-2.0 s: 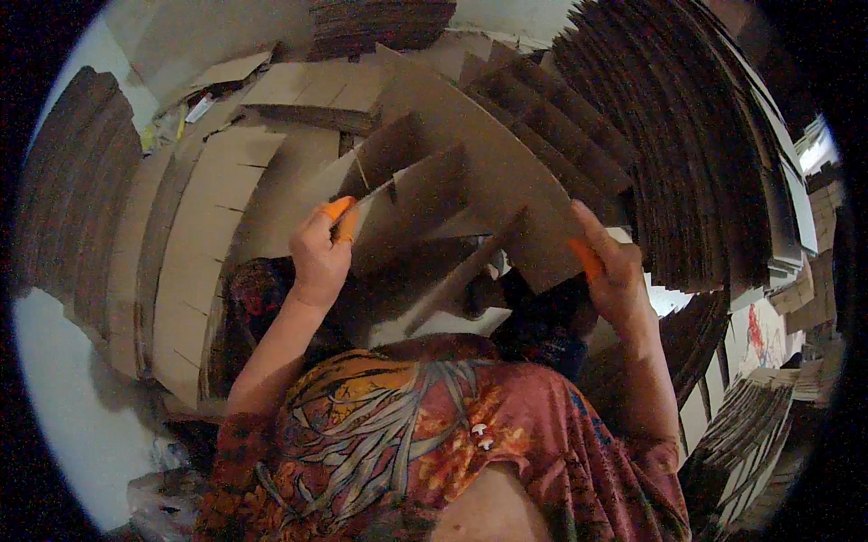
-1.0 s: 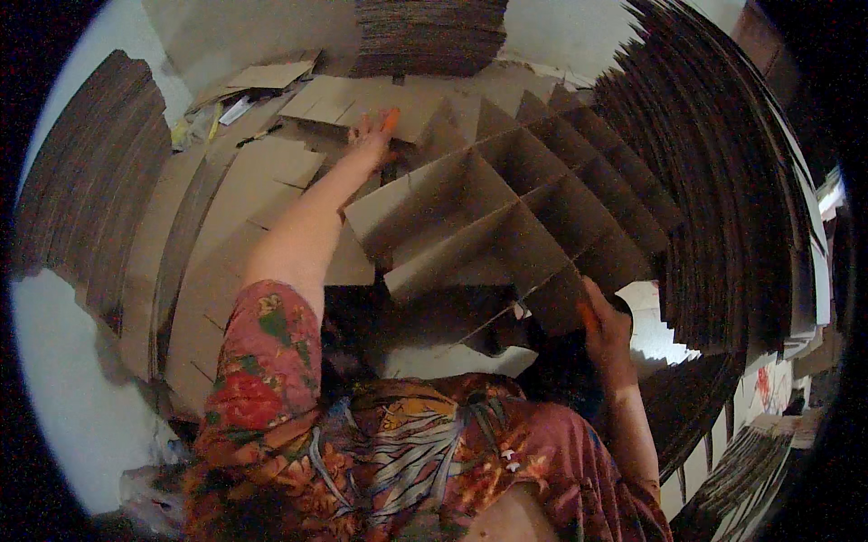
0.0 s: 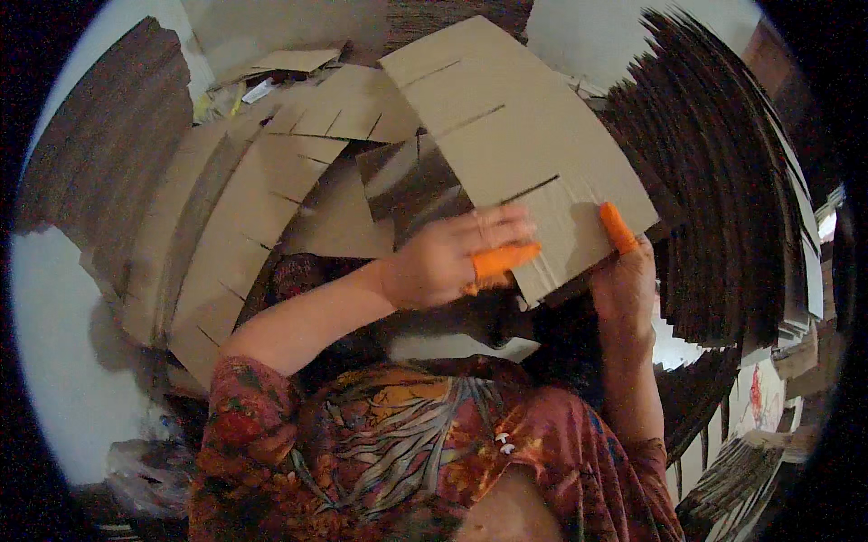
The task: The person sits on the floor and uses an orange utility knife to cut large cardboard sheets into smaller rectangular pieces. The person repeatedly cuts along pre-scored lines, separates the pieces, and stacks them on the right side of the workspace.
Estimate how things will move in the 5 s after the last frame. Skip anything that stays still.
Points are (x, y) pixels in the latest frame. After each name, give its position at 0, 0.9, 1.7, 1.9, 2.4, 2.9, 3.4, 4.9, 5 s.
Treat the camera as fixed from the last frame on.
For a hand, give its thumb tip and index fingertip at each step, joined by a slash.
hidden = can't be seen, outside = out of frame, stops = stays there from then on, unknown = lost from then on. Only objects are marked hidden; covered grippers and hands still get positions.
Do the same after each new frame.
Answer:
cardboard divider grid: (427, 190) (552, 186) (520, 201) (518, 207) (516, 203) (537, 205) (563, 223) (788, 200) (781, 191)
short slotted cardboard strip: (515, 156) (489, 184) (465, 215) (466, 229) (467, 228) (479, 237) hidden hidden hidden
left hand: (492, 254)/(519, 226) (366, 229)/(371, 222) (368, 228)/(369, 222) (364, 234)/(367, 220) (370, 222)/(372, 216) (401, 255)/(408, 236) (486, 327)/(503, 309) (441, 338)/(439, 330) (441, 338)/(439, 331)
right hand: (605, 242)/(603, 215) (569, 284)/(568, 271) (529, 293)/(531, 280) (531, 295)/(546, 263) (533, 307)/(517, 269) (601, 251)/(618, 236) (564, 258)/(568, 225) (791, 197)/(793, 180) (782, 198)/(784, 183)

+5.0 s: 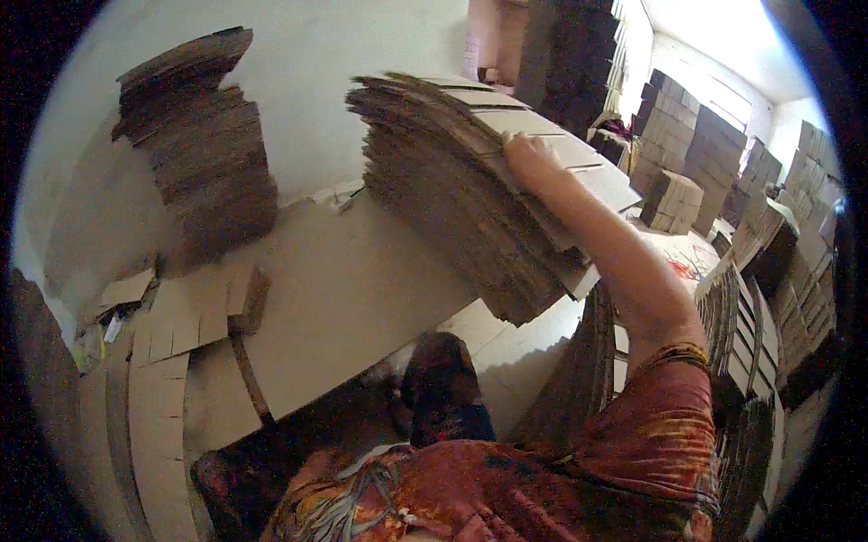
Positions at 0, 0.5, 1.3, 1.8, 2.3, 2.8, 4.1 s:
short slotted cardboard strip: (187, 312) (187, 312) (187, 312) (181, 316) (286, 345) (273, 339) (261, 354)
long slotted cardboard strip: (160, 440) (160, 440) (160, 440) (160, 440) (160, 440) (144, 433) (262, 446)
left hand: (350, 461)/(346, 457) (348, 450)/(347, 444) (324, 448)/(324, 437) (209, 344)/(206, 323) (299, 412)/(289, 380) (179, 390)/(172, 391) (171, 396)/(162, 401)
right hand: (513, 150)/(509, 136) (510, 159)/(510, 136) (344, 405)/(337, 398) (359, 393)/(353, 386) (357, 363)/(358, 355) (361, 387)/(359, 378) (333, 368)/(310, 343)

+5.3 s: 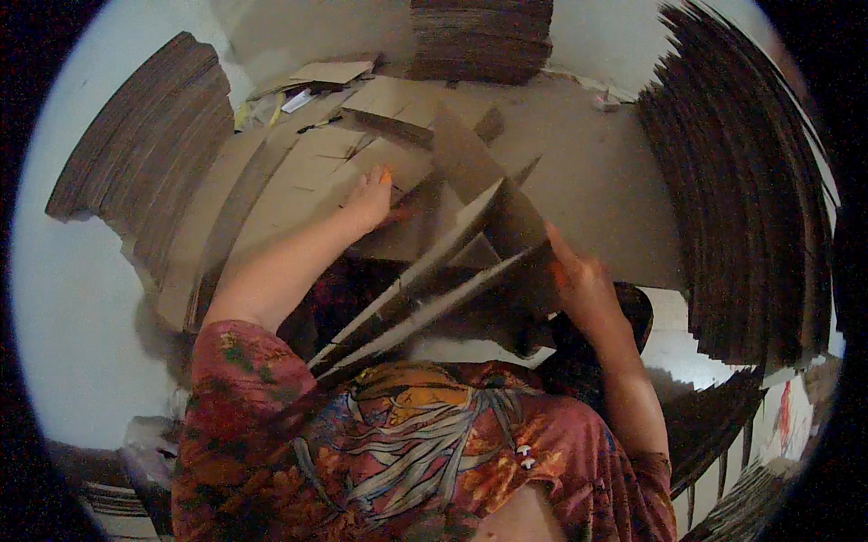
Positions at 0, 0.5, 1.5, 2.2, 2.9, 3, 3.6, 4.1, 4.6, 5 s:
short slotted cardboard strip: (495, 196) (488, 180) (505, 184) (563, 200) (627, 155) (638, 157) hidden hidden (660, 178) (660, 178)
long slotted cardboard strip: (448, 305) (449, 310) (465, 312) (493, 316) (550, 262) (553, 261) (543, 264) stops
long slotted cardboard strip: (420, 264) (428, 263) (435, 266) (464, 267) (532, 236) (536, 235) (516, 222) stops
long slotted cardboard strip: (305, 196) (309, 181) (306, 184) (424, 233) (509, 207) (520, 206) (514, 181) (509, 168) (489, 182) (524, 175)
short slotted cardboard strip: (400, 106) (400, 106) (400, 106) (400, 106) (421, 107) (426, 101) (644, 106) (675, 144) (630, 186) (618, 179)
left hand: (399, 194)/(387, 178) (367, 163)/(360, 163) (370, 141)/(355, 139) (477, 123)/(476, 133) (445, 139)/(446, 133) (449, 129)/(446, 131) (520, 175)/(526, 145) (400, 210)/(404, 204) (389, 209)/(393, 198) (552, 236)/(558, 210)
right hand: (560, 266)/(550, 226) (570, 278)/(569, 243) (579, 291)/(577, 259) (624, 266)/(620, 227) (663, 208)/(661, 179) (666, 200)/(668, 174) (674, 205)/(690, 189) (716, 247)/(726, 217) (669, 246)/(669, 243) (658, 243)/(656, 238)

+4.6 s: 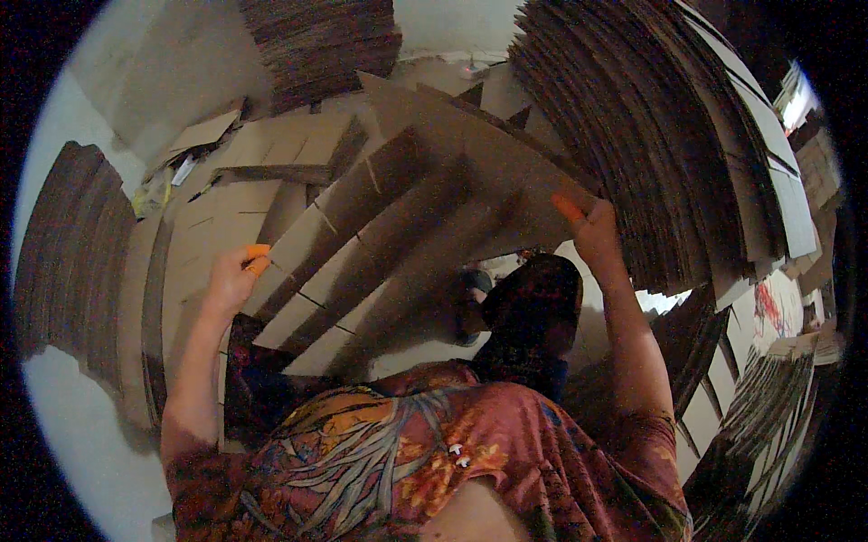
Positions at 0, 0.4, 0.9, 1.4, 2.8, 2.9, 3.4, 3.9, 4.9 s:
short slotted cardboard strip: (509, 129) (509, 129) (509, 129) (509, 129) (488, 123) (468, 124) (492, 118) stops
long slotted cardboard strip: (427, 285) (427, 285) (427, 285) (427, 285) (432, 284) (423, 276) (442, 269) (415, 296) (415, 296)
long slotted cardboard strip: (380, 244) (380, 244) (389, 237) (377, 253) (384, 254) (377, 254) (393, 230) (362, 238) (362, 238)
long slotted cardboard strip: (346, 203) (347, 197) (347, 197) (347, 197) (324, 224) (321, 223) (341, 196) (307, 216) (307, 216)
short slotted cardboard strip: (481, 156) (470, 152) (463, 153) (465, 158) (454, 162) (442, 161) (469, 157) (488, 159) (488, 159)
short slotted cardboard strip: (285, 142) (285, 142) (285, 142) (285, 142) (285, 142) (285, 142) (283, 142) (303, 107) (433, 149)
left hand: (265, 263)/(266, 251) (407, 242)/(409, 211) (442, 242)/(440, 232) (425, 190)/(416, 180) (341, 134)/(334, 142) (313, 160)/(304, 153) (314, 165)/(316, 153) (328, 128)/(338, 102) (351, 102)/(346, 94)
right hand: (554, 200)/(557, 194) (543, 199)/(542, 193) (538, 209)/(542, 199) (544, 230)/(544, 180) (535, 218)/(516, 181) (523, 211)/(504, 175) (539, 206)/(527, 168) (496, 162)/(492, 141) (520, 234)/(521, 219)

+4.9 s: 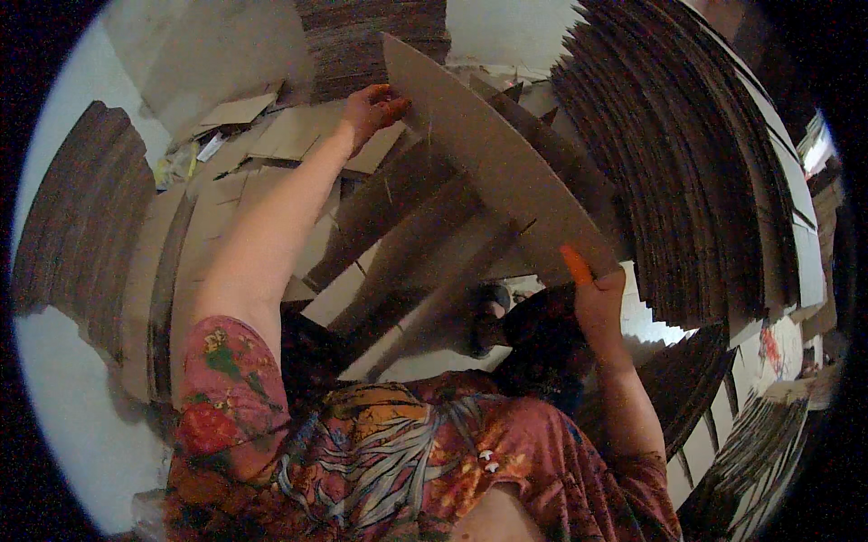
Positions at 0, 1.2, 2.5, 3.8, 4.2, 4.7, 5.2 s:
short slotted cardboard strip: (542, 135) (542, 135) (542, 135) (542, 135) (558, 152) (545, 123) (539, 121)
long slotted cardboard strip: (454, 285) (454, 285) (454, 285) (454, 285) (464, 313) (513, 263) (468, 323)
long slotted cardboard strip: (407, 244) (402, 258) (407, 271) (419, 268) (424, 262) (455, 233) (433, 251)
long slotted cardboard strip: (380, 203) (380, 203) (380, 203) (380, 203) (378, 231) (389, 204) (388, 203)
short slotted cardboard strip: (545, 180) (545, 180) (545, 180) (545, 180) (525, 181) (521, 154) (514, 145)
short slotted cardboard strip: (495, 163) (489, 184) (489, 192) (497, 208) (484, 219) (498, 186) (490, 175)
short slotted cardboard strip: (305, 133) (305, 133) (305, 133) (305, 133) (305, 133) (308, 139) (308, 96)
left hand: (404, 101)/(399, 92) (440, 220)/(445, 210) (437, 245)/(433, 222) (465, 229)/(473, 200) (391, 190)/(384, 190) (352, 170)/(349, 154) (347, 121)/(350, 102)
right hand: (563, 256)/(564, 241) (553, 262)/(557, 253) (561, 277)/(567, 221) (568, 281)/(548, 225) (548, 270)/(529, 227) (568, 235)/(552, 197) (554, 206)/(572, 167)

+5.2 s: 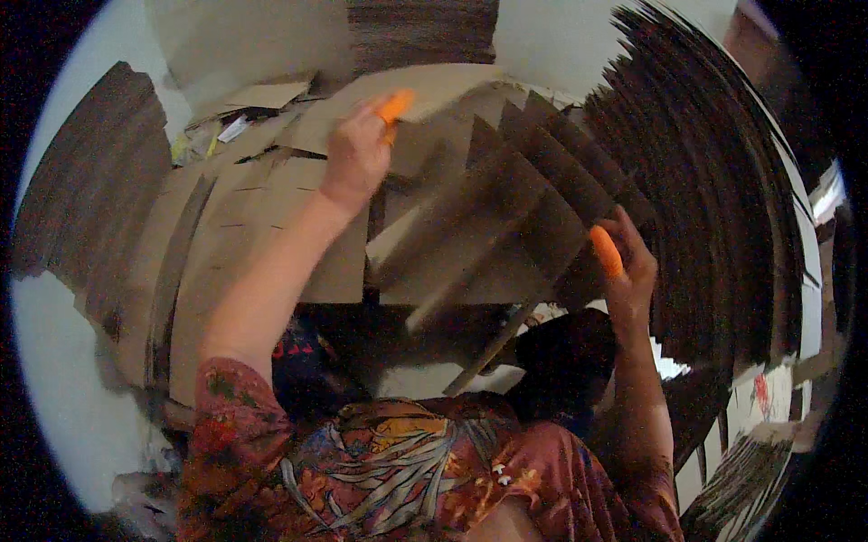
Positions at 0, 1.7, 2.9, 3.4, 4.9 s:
long slotted cardboard strip: (427, 217) (435, 221) (439, 222) (401, 236) (390, 228)
short slotted cardboard strip: (393, 98) (599, 235) (601, 225) (571, 234) (562, 229)
left hand: (394, 126)/(400, 106) (372, 230)/(376, 227) (387, 259)/(389, 238) (340, 275)/(338, 278) (338, 272)/(335, 274)
right hand: (595, 242)/(614, 205) (645, 323)/(655, 303) (639, 318)/(651, 298) (650, 318)/(660, 295) (620, 308)/(620, 293)

